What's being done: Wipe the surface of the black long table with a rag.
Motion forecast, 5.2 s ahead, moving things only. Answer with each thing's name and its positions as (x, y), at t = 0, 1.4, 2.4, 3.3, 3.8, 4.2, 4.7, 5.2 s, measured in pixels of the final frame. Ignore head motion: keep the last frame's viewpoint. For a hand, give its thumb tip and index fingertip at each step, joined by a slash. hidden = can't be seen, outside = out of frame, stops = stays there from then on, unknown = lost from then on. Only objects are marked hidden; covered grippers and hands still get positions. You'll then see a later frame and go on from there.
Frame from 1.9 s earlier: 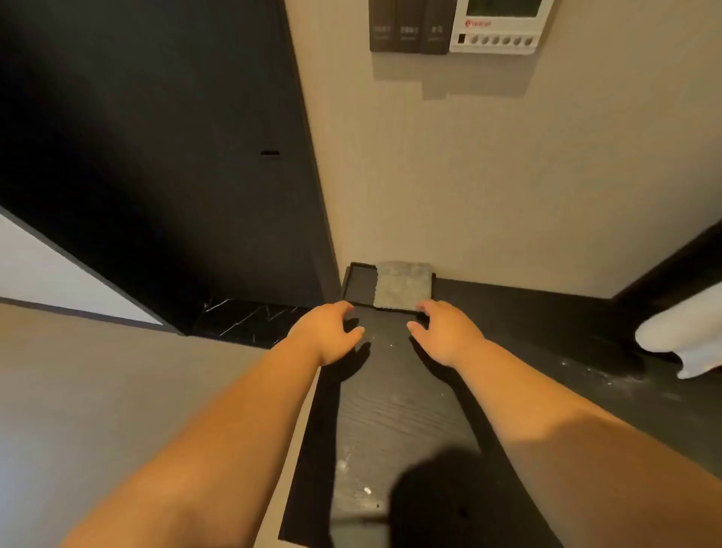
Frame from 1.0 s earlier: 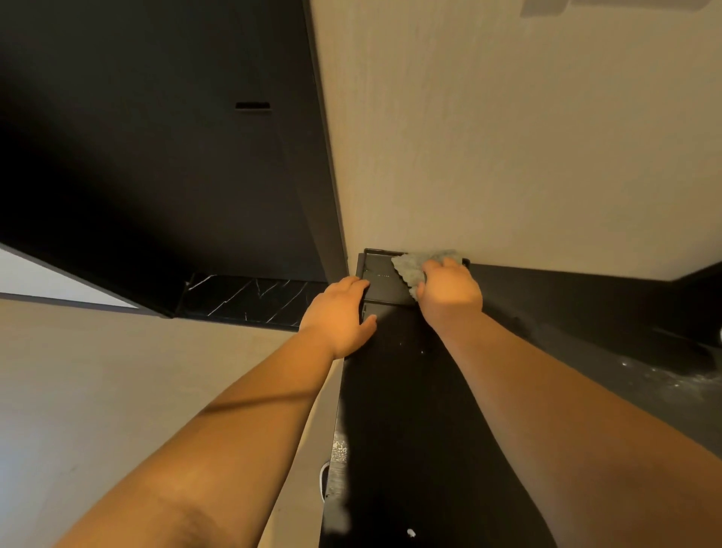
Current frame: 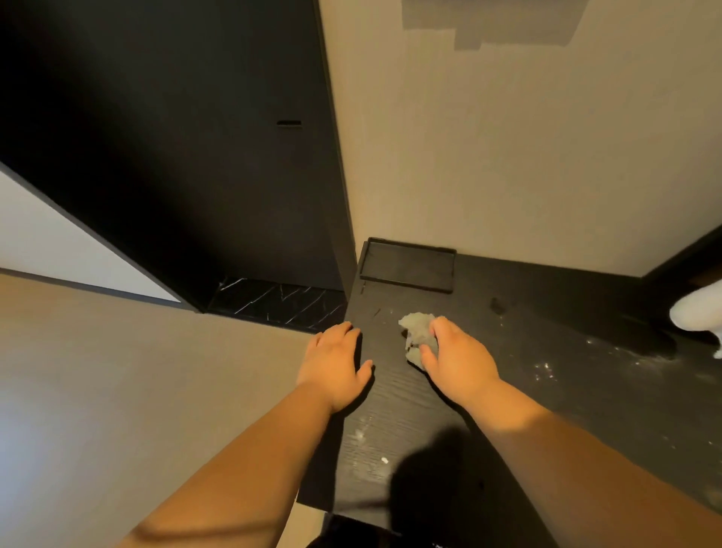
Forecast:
gray cleaning rag: (421, 336) (387, 323) (377, 340) (420, 312) (391, 308) (376, 337) (357, 378) (357, 391)
left hand: (373, 356)/(359, 322) (363, 362)/(338, 328) (362, 363)/(337, 331) (361, 360)/(341, 325) (361, 359)/(339, 327) (358, 363)/(336, 334) (344, 413)/(324, 375) (345, 413)/(324, 377)
right hand: (423, 344)/(434, 343) (376, 345)/(372, 303) (374, 370)/(362, 330) (407, 330)/(413, 293) (381, 324)/(384, 288) (372, 356)/(368, 316) (353, 403)/(343, 362) (352, 416)/(335, 386)

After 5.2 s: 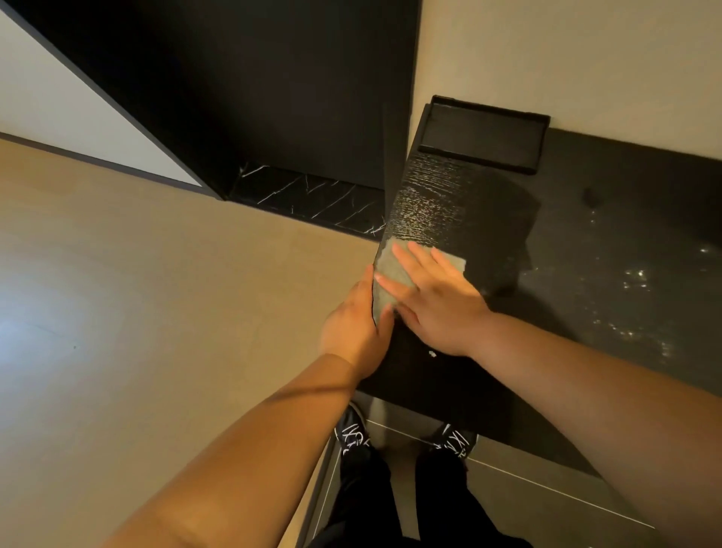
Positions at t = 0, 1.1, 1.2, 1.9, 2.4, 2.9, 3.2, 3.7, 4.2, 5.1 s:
gray cleaning rag: (410, 279) (418, 294) (416, 329) (408, 338) (389, 376) (423, 380) (535, 370) (559, 364) (530, 298) (510, 389)
left hand: (391, 302)/(368, 263) (379, 316)/(367, 274) (381, 319)/(369, 276) (360, 354)/(353, 307) (322, 349)/(331, 340) (388, 353)/(383, 305) (386, 352)/(382, 305) (401, 346)/(390, 298) (426, 323)/(415, 277) (422, 318)/(413, 276)
right hand: (399, 307)/(380, 273) (393, 327)/(388, 288) (392, 365)/(381, 324) (387, 360)/(386, 309) (374, 405)/(363, 356) (393, 405)/(400, 352) (506, 386)/(524, 338) (528, 380)/(544, 332) (506, 308)/(514, 266) (476, 410)/(480, 360)

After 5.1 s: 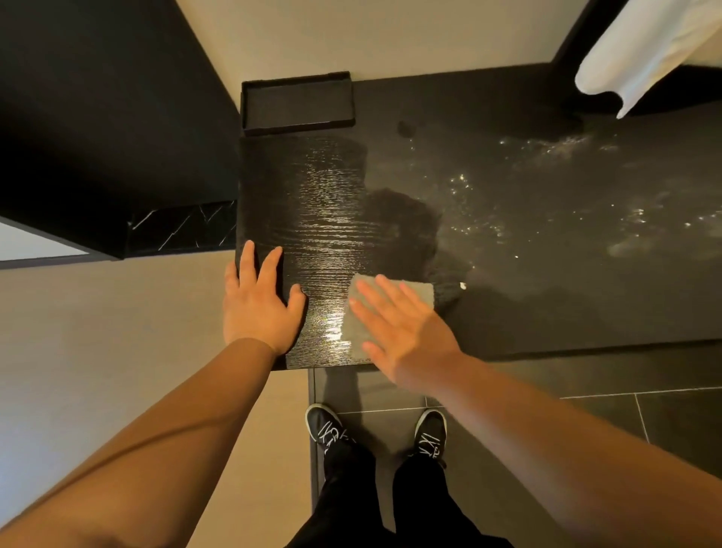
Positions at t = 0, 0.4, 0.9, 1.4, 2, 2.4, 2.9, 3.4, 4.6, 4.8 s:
gray cleaning rag: (388, 313) (438, 281) (504, 274) (508, 247) (487, 219) (401, 275) (419, 251) (442, 195) (431, 138) (364, 171)
left hand: (295, 283)/(275, 249) (299, 285)/(283, 252) (346, 275)/(329, 238) (346, 274)/(328, 238) (346, 274)/(329, 238) (346, 275)/(328, 239) (345, 276)/(328, 239) (347, 277)/(327, 240) (323, 220)/(308, 182) (324, 220)/(306, 182)
right hand: (366, 343)/(357, 299) (410, 296)/(415, 258) (479, 286)/(491, 250) (477, 261)/(487, 228) (465, 232)/(470, 198) (377, 298)/(367, 256) (393, 272)/(395, 229) (417, 209)/(424, 173) (402, 157)/(421, 120) (346, 202)/(345, 159)

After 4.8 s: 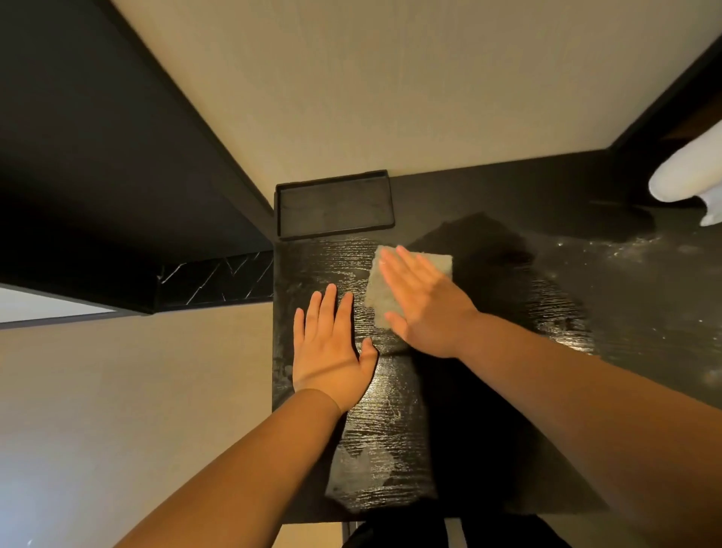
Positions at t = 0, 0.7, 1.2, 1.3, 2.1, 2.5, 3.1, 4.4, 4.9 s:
gray cleaning rag: (407, 281) (425, 230) (420, 208) (422, 201) (550, 184) (487, 193) (504, 233) (632, 218) (688, 246)
left hand: (366, 338)/(344, 291) (389, 268)/(357, 236) (389, 269)/(356, 238) (389, 268)/(357, 237) (390, 265)/(357, 235) (390, 264)/(356, 236) (388, 266)/(357, 240) (491, 247)/(473, 210) (491, 246)/(476, 209)
right hand: (389, 317)/(386, 266) (414, 253)/(407, 208) (408, 230)/(396, 189) (404, 219)/(392, 177) (522, 194)/(543, 160) (467, 209)/(474, 170) (482, 253)/(486, 211) (603, 222)/(640, 191) (652, 248)/(684, 215)

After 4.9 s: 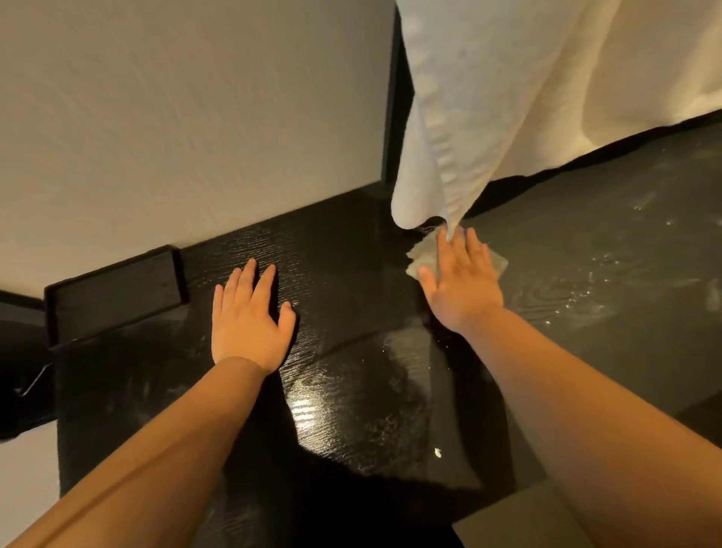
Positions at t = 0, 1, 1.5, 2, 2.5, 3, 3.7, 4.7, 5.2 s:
gray cleaning rag: (452, 258) (368, 338) (359, 345) (432, 349) (464, 357) (398, 443) (467, 448) (371, 511) (485, 462)
left hand: (287, 299)/(268, 264) (305, 334)/(286, 297) (304, 335)/(286, 296) (309, 364)/(296, 327) (313, 430)/(297, 383) (311, 427)/(296, 384) (328, 476)/(305, 432) (283, 500)/(279, 457) (260, 542)/(236, 497)
right hand: (425, 267)/(446, 230) (348, 366)/(334, 324) (332, 364)/(328, 318) (399, 364)/(409, 320) (444, 373)/(439, 330) (381, 480)/(369, 429) (452, 486)/(437, 428) outside/(328, 495) (467, 491)/(458, 436)

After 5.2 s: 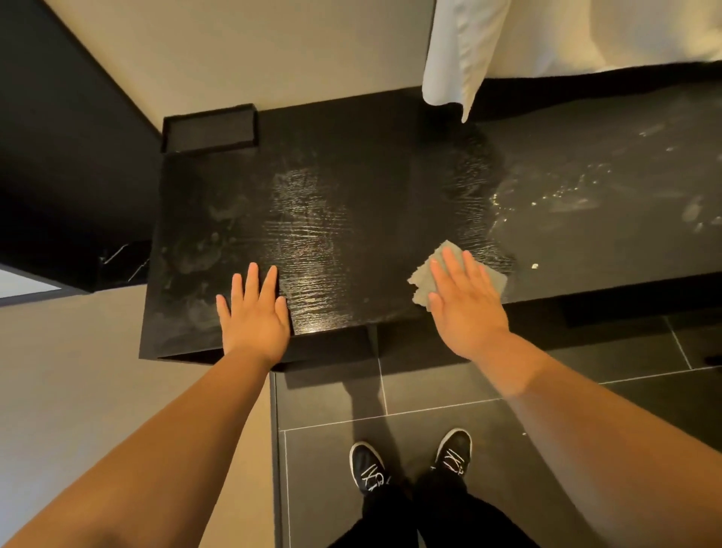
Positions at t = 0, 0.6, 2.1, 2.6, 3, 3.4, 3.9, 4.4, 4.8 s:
gray cleaning rag: (453, 278) (578, 246) (519, 260) (615, 205) (546, 211) (532, 228) (577, 178) (568, 167) (496, 191)
left hand: (277, 297)/(266, 269) (432, 265)/(406, 241) (442, 263)/(411, 234) (442, 262)/(411, 235) (448, 259)/(413, 233) (445, 261)/(414, 233) (451, 258)/(414, 233) (448, 243)/(415, 217) (450, 212)/(426, 185)
right hand: (434, 294)/(437, 261) (556, 252)/(561, 225) (504, 281)/(490, 251) (591, 216)/(584, 193) (536, 227)/(524, 200) (524, 244)/(507, 224) (556, 188)/(557, 163) (548, 176)/(549, 153) (480, 205)/(468, 181)

